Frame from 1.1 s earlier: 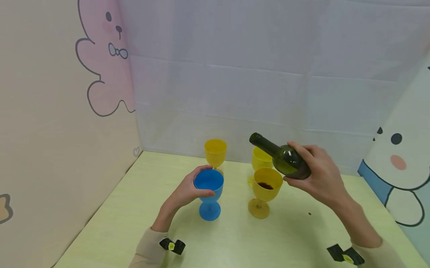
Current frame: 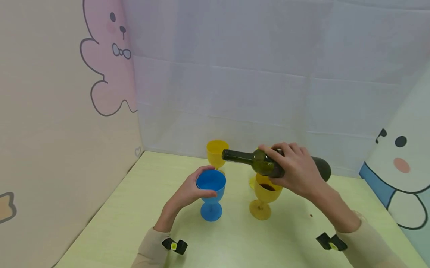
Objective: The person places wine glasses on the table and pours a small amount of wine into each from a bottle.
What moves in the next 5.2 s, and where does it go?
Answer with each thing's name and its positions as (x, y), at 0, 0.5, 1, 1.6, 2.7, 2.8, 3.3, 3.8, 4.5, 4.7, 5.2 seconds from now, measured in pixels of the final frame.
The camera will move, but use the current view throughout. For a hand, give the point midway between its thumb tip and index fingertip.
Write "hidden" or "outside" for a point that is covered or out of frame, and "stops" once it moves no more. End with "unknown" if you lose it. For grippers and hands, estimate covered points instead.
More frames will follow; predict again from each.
dark green wine bottle: (279, 164) (278, 163) (277, 163) (274, 161) (272, 163) (272, 163) (270, 164) stops
right hand: (263, 165) (257, 167) (256, 168) (251, 168) (249, 171) unknown

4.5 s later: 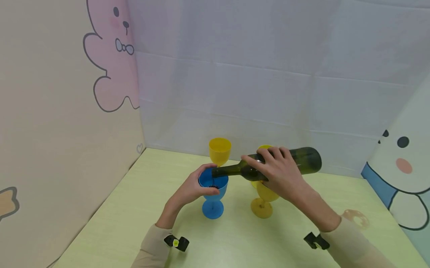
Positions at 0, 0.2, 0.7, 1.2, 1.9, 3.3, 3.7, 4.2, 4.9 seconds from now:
dark green wine bottle: (271, 165) (271, 165) (271, 161) (274, 160) (287, 161) (312, 176) stops
left hand: (216, 177) (216, 177) (216, 177) (217, 178) (216, 178) (217, 177) (211, 167) (205, 148) (215, 145)
right hand: (249, 170) (249, 169) (250, 167) (256, 161) (277, 159) (305, 167) stops

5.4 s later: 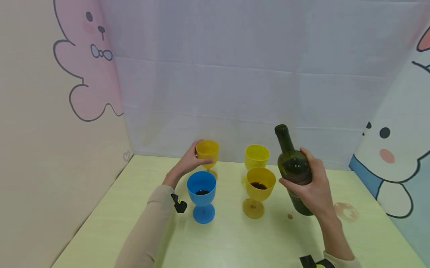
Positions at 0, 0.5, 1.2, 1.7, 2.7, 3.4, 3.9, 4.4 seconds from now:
dark green wine bottle: (296, 173) (296, 173) (291, 158) (278, 146) (263, 140) (259, 139) (256, 137) (255, 135)
right hand: (290, 165) (290, 165) (284, 153) (271, 145) (249, 138) (243, 140) (238, 140) (236, 138)

